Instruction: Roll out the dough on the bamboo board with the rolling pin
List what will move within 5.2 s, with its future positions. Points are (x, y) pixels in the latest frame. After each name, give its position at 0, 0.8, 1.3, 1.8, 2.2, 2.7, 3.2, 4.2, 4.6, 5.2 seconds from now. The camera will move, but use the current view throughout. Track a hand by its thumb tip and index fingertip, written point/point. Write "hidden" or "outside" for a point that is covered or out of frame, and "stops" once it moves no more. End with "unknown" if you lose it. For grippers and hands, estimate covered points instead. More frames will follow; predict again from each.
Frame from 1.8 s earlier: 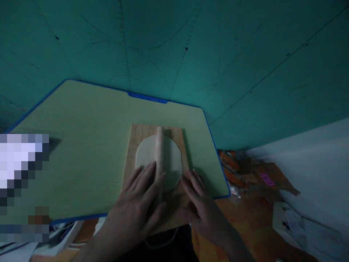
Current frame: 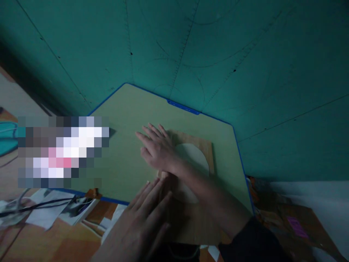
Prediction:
wooden rolling pin: (166, 169) (170, 179) (185, 178) (192, 182) (178, 191) (176, 190) (175, 185) (184, 183) (195, 178) (194, 180)
left hand: (163, 219)/(176, 195) (162, 235)/(184, 213) (201, 252)/(209, 229) outside/(204, 254) outside outside/(188, 260) (159, 201)/(174, 187) (175, 162)/(179, 147) (196, 153)/(195, 146) (195, 158)/(195, 147)
right hand: (146, 147)/(139, 133) (150, 152)/(146, 136) (175, 153)/(171, 136) (183, 153)/(179, 135) (161, 161)/(158, 143) (158, 174)/(157, 150) (174, 190)/(170, 165) (158, 232)/(161, 196) (197, 200)/(204, 175) (199, 199)/(202, 175)

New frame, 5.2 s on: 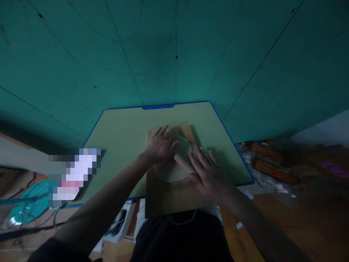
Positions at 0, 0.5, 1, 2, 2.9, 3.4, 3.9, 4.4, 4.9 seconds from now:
wooden rolling pin: (182, 162) (161, 168) (165, 172) (173, 182) (173, 174) (193, 175) (185, 162) (186, 153) (175, 159)
left hand: (176, 144)/(176, 136) (159, 157)/(159, 144) (162, 154)/(166, 147) (175, 159)/(177, 152) (172, 148)/(174, 142) (206, 154)/(203, 148) (212, 210)/(208, 192) (225, 198)/(218, 173) (203, 212)/(202, 183)
right hand: (188, 175)/(184, 155) (153, 215)/(147, 185) (154, 228)/(144, 198) (192, 201)/(173, 181) (159, 206)/(151, 202) (204, 203)/(190, 193) (181, 139)/(174, 133) (170, 133)/(159, 130) (152, 136)/(146, 136)

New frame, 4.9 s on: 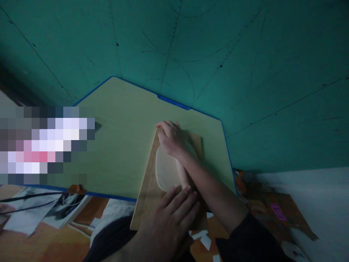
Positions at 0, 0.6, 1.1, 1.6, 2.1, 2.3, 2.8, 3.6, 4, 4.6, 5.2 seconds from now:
wooden rolling pin: (181, 167) (186, 165) (188, 162) (176, 169) (181, 168) (170, 175) (174, 169) (175, 162) (166, 166) (168, 201) (152, 192)
left hand: (195, 237)/(201, 204) (211, 233)/(209, 199) (216, 225)/(210, 198) (196, 240)/(194, 206) (206, 233)/(205, 203) (186, 248)/(189, 210) (195, 233)/(199, 202) (185, 139)/(181, 141) (173, 144)/(174, 137) (139, 216)/(151, 202) (114, 232)/(134, 205)
right hand: (161, 131)/(154, 129) (171, 137)/(163, 124) (177, 133)/(170, 127) (159, 134)/(152, 126) (168, 139)/(162, 127) (149, 138)/(144, 129) (162, 140)/(156, 128) (176, 188)/(175, 162) (167, 192)/(173, 165) (189, 181)/(185, 167) (165, 149)/(162, 137)

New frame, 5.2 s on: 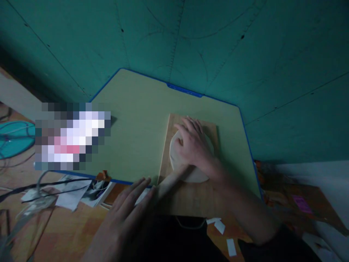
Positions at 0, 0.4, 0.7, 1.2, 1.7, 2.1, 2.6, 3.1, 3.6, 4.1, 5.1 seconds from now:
wooden rolling pin: (170, 181) (182, 192) (163, 169) (168, 172) (174, 172) (174, 141) (180, 145) (176, 151) (201, 144) (193, 154) (187, 145)
left hand: (139, 215)/(156, 193) (159, 232)/(179, 216) (136, 200)/(149, 179) (157, 190)/(155, 165) (172, 196)/(169, 169) (173, 127)/(167, 121) (182, 126)/(182, 116) (169, 139)/(175, 127) (215, 124)/(212, 125) (203, 134)/(203, 125) (213, 178)/(222, 169)
right hand: (180, 139)/(175, 128) (197, 162)/(192, 146) (170, 128)/(169, 120) (178, 149)/(174, 133) (181, 164)/(180, 146) (188, 125)/(185, 121) (189, 151)/(192, 135) (184, 183)/(179, 159) (209, 177)/(208, 151) (203, 188)/(196, 165) (181, 124)/(176, 113)

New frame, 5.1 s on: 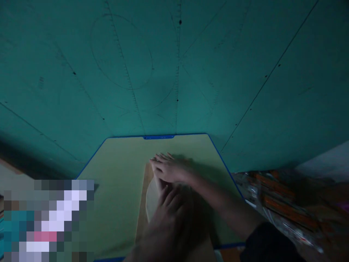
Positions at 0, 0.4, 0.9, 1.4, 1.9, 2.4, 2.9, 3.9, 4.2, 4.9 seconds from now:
wooden rolling pin: (162, 191) (168, 194) (182, 187) (181, 190) (197, 217) (181, 185) (192, 192) (175, 205) (184, 212) (156, 259)
left hand: (191, 221)/(198, 207) (195, 223)/(201, 218) (185, 221)/(195, 195) (171, 220)/(181, 192) (174, 239)/(190, 215) (176, 191)/(171, 174) (186, 196)/(182, 178) (168, 198)/(170, 187) (182, 188)/(184, 180) (167, 212)/(172, 197)
right hand: (155, 171)/(150, 161) (149, 172)/(151, 161) (184, 165)/(179, 157) (164, 159)/(163, 154) (211, 212)/(205, 193) (192, 174)/(192, 166) (207, 202)/(204, 185) (193, 256)/(175, 223) outside/(186, 235) outside

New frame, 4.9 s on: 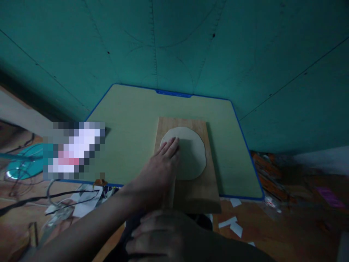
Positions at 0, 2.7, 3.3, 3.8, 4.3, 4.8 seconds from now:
wooden rolling pin: (170, 194) (135, 178) (153, 155) (163, 138) (167, 134) (165, 143)
left hand: (180, 163)/(185, 152) (121, 208)/(128, 186) (153, 162)/(151, 152) (160, 124)/(157, 124) (168, 115)/(167, 110) (162, 132)/(164, 120)
right hand: outside (131, 146)/(133, 131) unknown

